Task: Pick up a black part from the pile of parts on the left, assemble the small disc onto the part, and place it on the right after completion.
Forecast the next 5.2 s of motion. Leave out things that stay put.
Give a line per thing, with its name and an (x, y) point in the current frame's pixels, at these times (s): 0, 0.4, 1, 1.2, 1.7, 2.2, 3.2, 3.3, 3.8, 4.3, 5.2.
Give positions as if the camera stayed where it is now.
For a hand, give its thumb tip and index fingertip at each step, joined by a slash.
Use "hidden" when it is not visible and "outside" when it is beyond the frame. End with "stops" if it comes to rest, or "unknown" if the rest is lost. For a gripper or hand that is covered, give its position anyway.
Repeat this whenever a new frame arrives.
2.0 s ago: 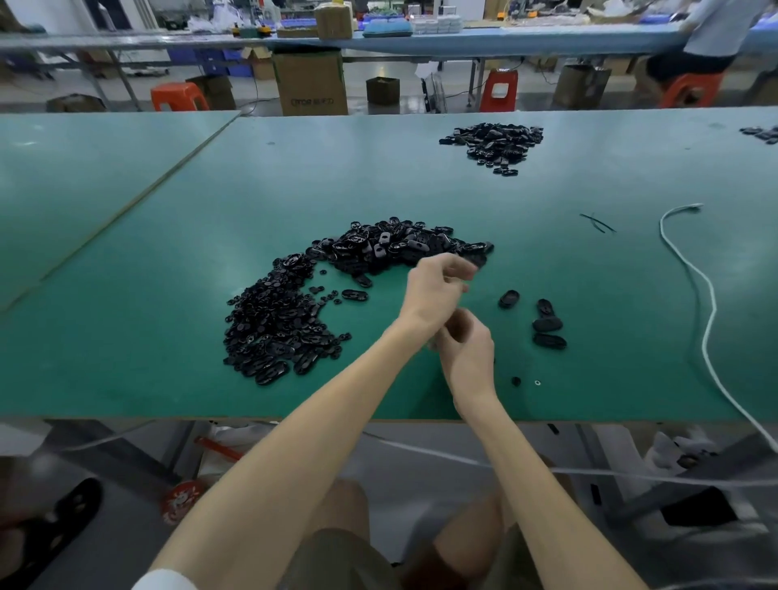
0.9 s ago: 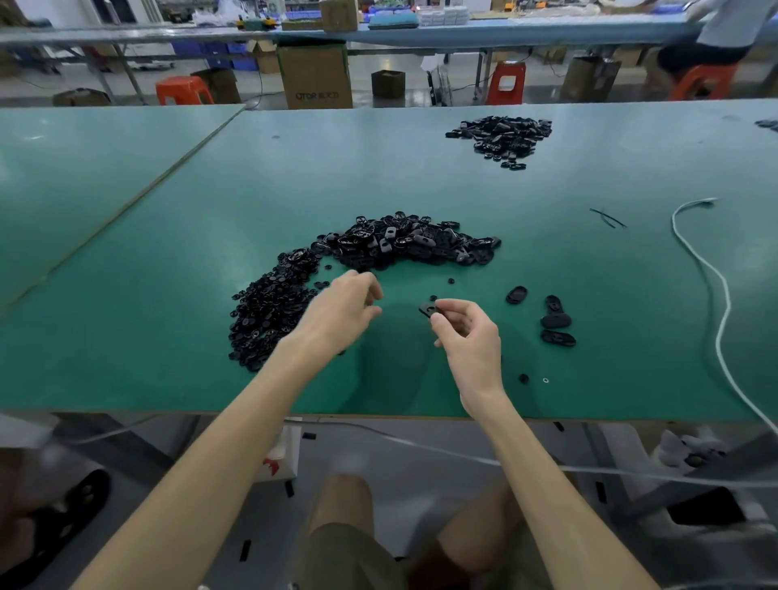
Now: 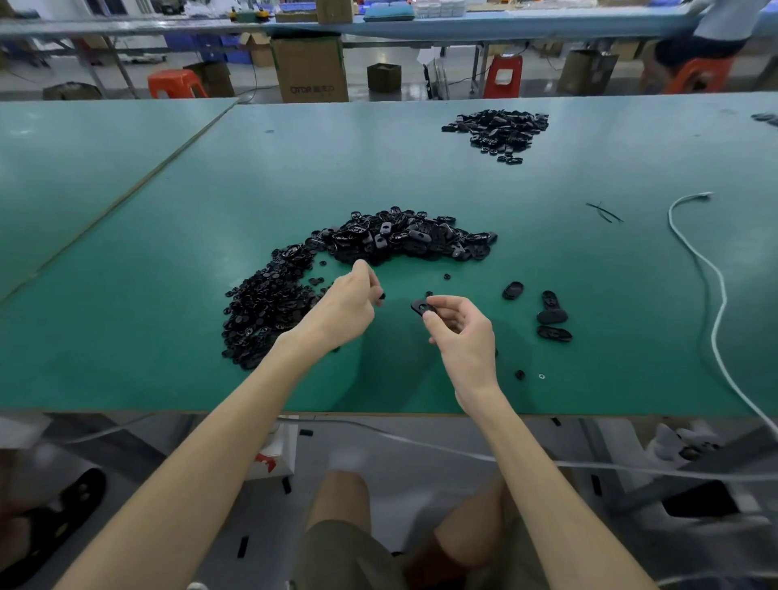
black oval plastic part: (422, 309) (431, 307) (427, 309) (420, 308) (421, 309) (408, 297) (418, 302) (419, 302) (425, 305) stops
small black disc: (382, 297) (428, 303) hidden hidden hidden hidden hidden hidden hidden hidden hidden
left hand: (370, 290)/(373, 294) (426, 297)/(422, 299) (410, 295)/(417, 285) (428, 305)/(419, 300) (409, 308)/(411, 294) (401, 302)/(398, 289) (412, 305)/(417, 294) (414, 305)/(417, 295) (421, 315)/(430, 291) (408, 300)/(399, 301) (417, 304)/(412, 307)

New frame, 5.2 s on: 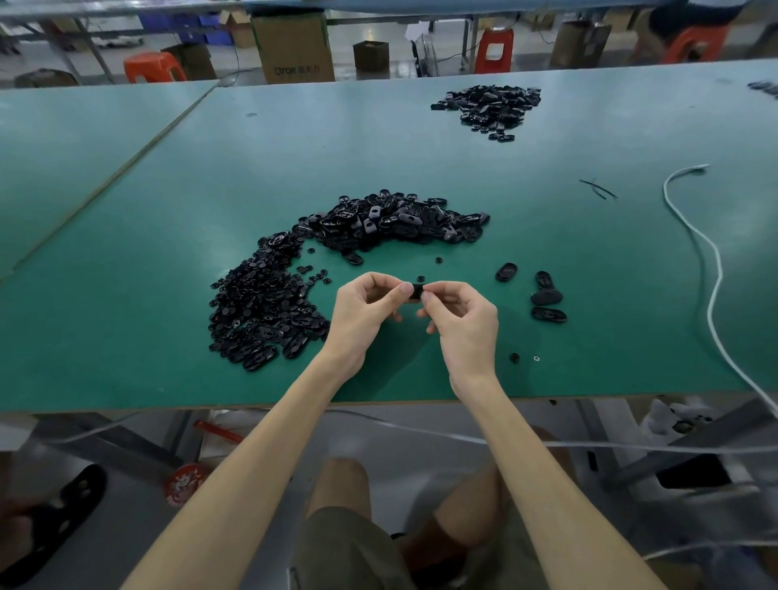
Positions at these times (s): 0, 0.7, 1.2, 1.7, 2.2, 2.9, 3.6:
left hand: (408, 289)/(403, 292) (407, 289)/(408, 282) (416, 300)/(415, 293) (419, 302)/(415, 295) (417, 305)/(412, 298) stops

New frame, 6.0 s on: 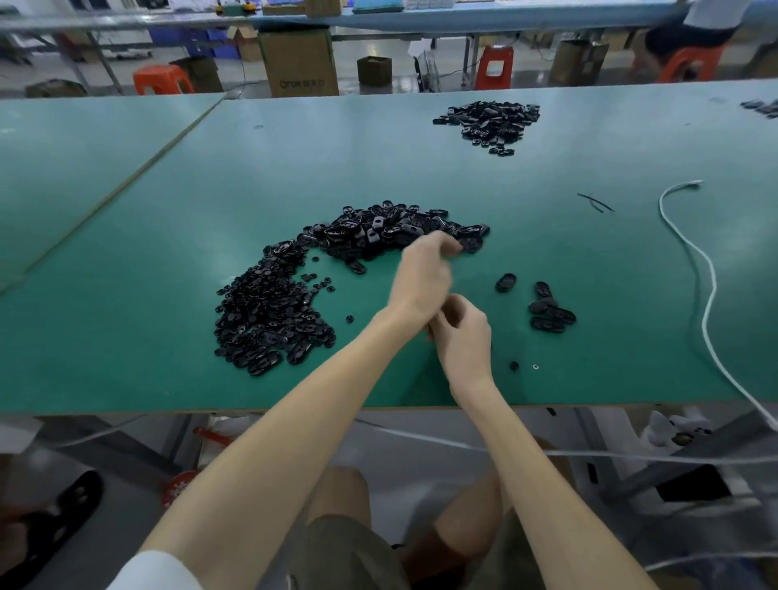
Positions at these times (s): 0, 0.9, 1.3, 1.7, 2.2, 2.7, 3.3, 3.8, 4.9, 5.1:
black oval plastic part: (356, 265) (396, 280) (414, 297) (416, 296) (413, 298) (424, 296) (427, 293) (422, 295) (415, 293) (409, 289)
small black disc: (350, 319) (350, 319) (350, 319) (350, 319) (352, 319) (408, 289) (414, 294) (416, 295) hidden hidden
left hand: (433, 266)/(455, 250) (380, 268)/(388, 276) (399, 287)/(405, 292) (337, 300)/(342, 299) (352, 312)/(346, 309) (410, 287)/(401, 292) (418, 303)/(408, 296) (416, 303)/(413, 298) (415, 299)/(413, 296) (410, 293)/(408, 290)
right hand: (435, 312)/(425, 309) (435, 306)/(426, 300) (425, 303)/(425, 302) (427, 306)/(426, 303) (426, 306)/(424, 305) (432, 300)/(432, 301) (437, 298)/(438, 299) (432, 302)/(431, 301) (425, 307)/(425, 302) (421, 304)/(429, 296)

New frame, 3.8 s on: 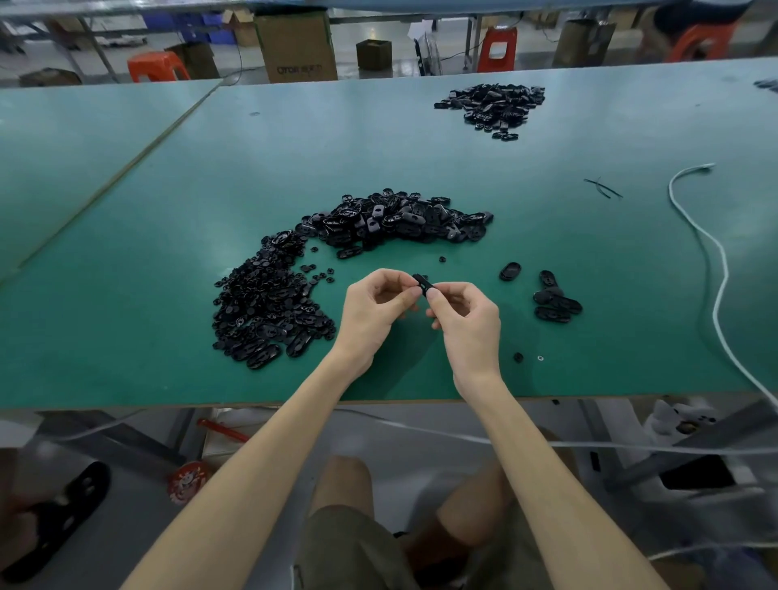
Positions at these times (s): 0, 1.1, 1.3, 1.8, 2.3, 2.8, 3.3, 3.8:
left hand: (418, 294)/(415, 289) (417, 290)/(414, 286) (412, 284)/(409, 280) (411, 292)/(418, 271) (415, 294)/(425, 276) (407, 291)/(427, 278) (415, 292)/(423, 278) (411, 301)/(423, 285)

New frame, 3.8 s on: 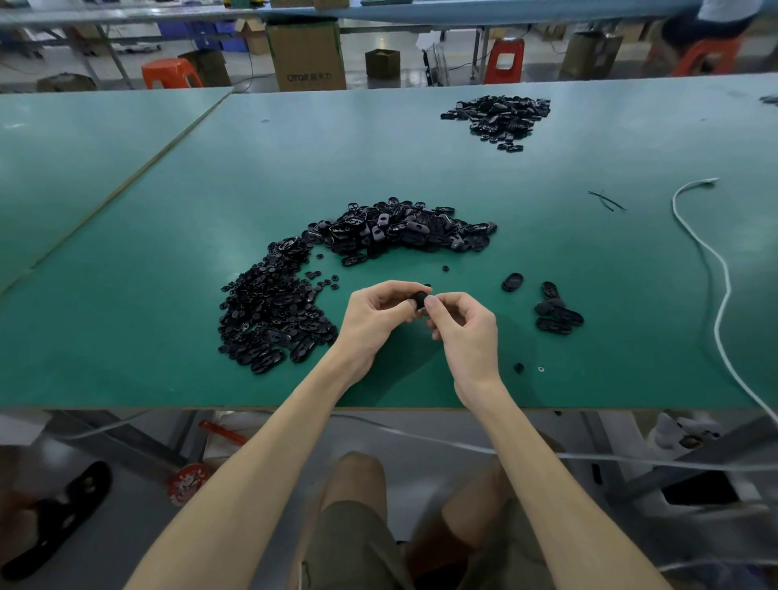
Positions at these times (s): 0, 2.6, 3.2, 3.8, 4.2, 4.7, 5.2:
black oval plastic part: (419, 300) (554, 323) stops
black oval plastic part: hidden hidden hidden (374, 258) (376, 258) (421, 303) (420, 304)
left hand: (413, 309)/(425, 294) (423, 239)/(424, 220) (375, 255)/(380, 238) (379, 263)/(381, 249) (377, 270)/(374, 247) (409, 313)/(418, 291) (324, 279)/(326, 268)
right hand: (430, 299)/(427, 306) (445, 296)/(429, 312) (445, 296)/(429, 309) (444, 296)/(427, 308) (444, 297)/(428, 309) (436, 303)/(430, 299) (436, 307)/(430, 301)

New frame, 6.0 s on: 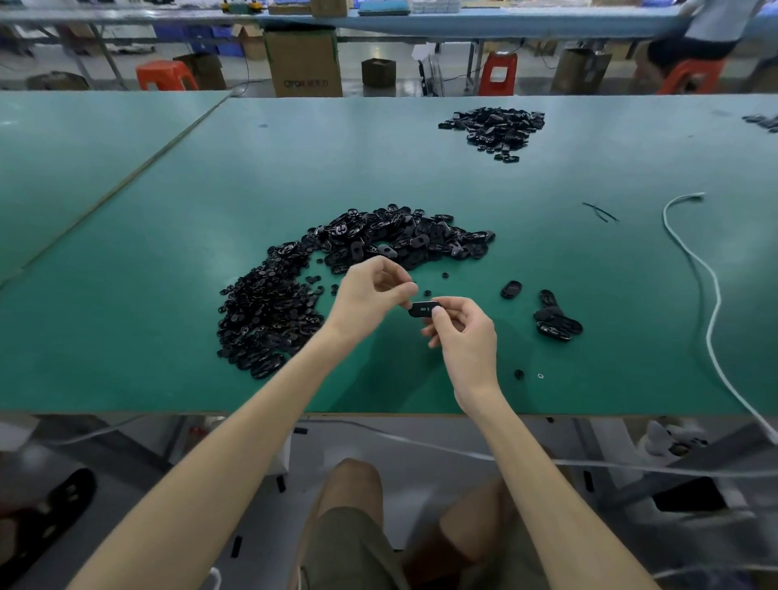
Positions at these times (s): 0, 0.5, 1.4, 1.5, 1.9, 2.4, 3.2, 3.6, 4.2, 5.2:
black oval plastic part: (425, 309) (435, 302) (438, 301) (436, 300) (432, 302) (425, 302) (421, 294) (432, 305) stops
small black disc: (410, 285) (404, 285) (427, 301) (426, 300) (428, 296) hidden hidden hidden hidden hidden
left hand: (413, 291)/(405, 287) (410, 293)/(405, 283) (428, 309)/(425, 303) (427, 308)/(424, 303) (423, 309)/(423, 303) (423, 307)/(413, 292) (419, 299)/(420, 275) (430, 311)/(435, 296) stops

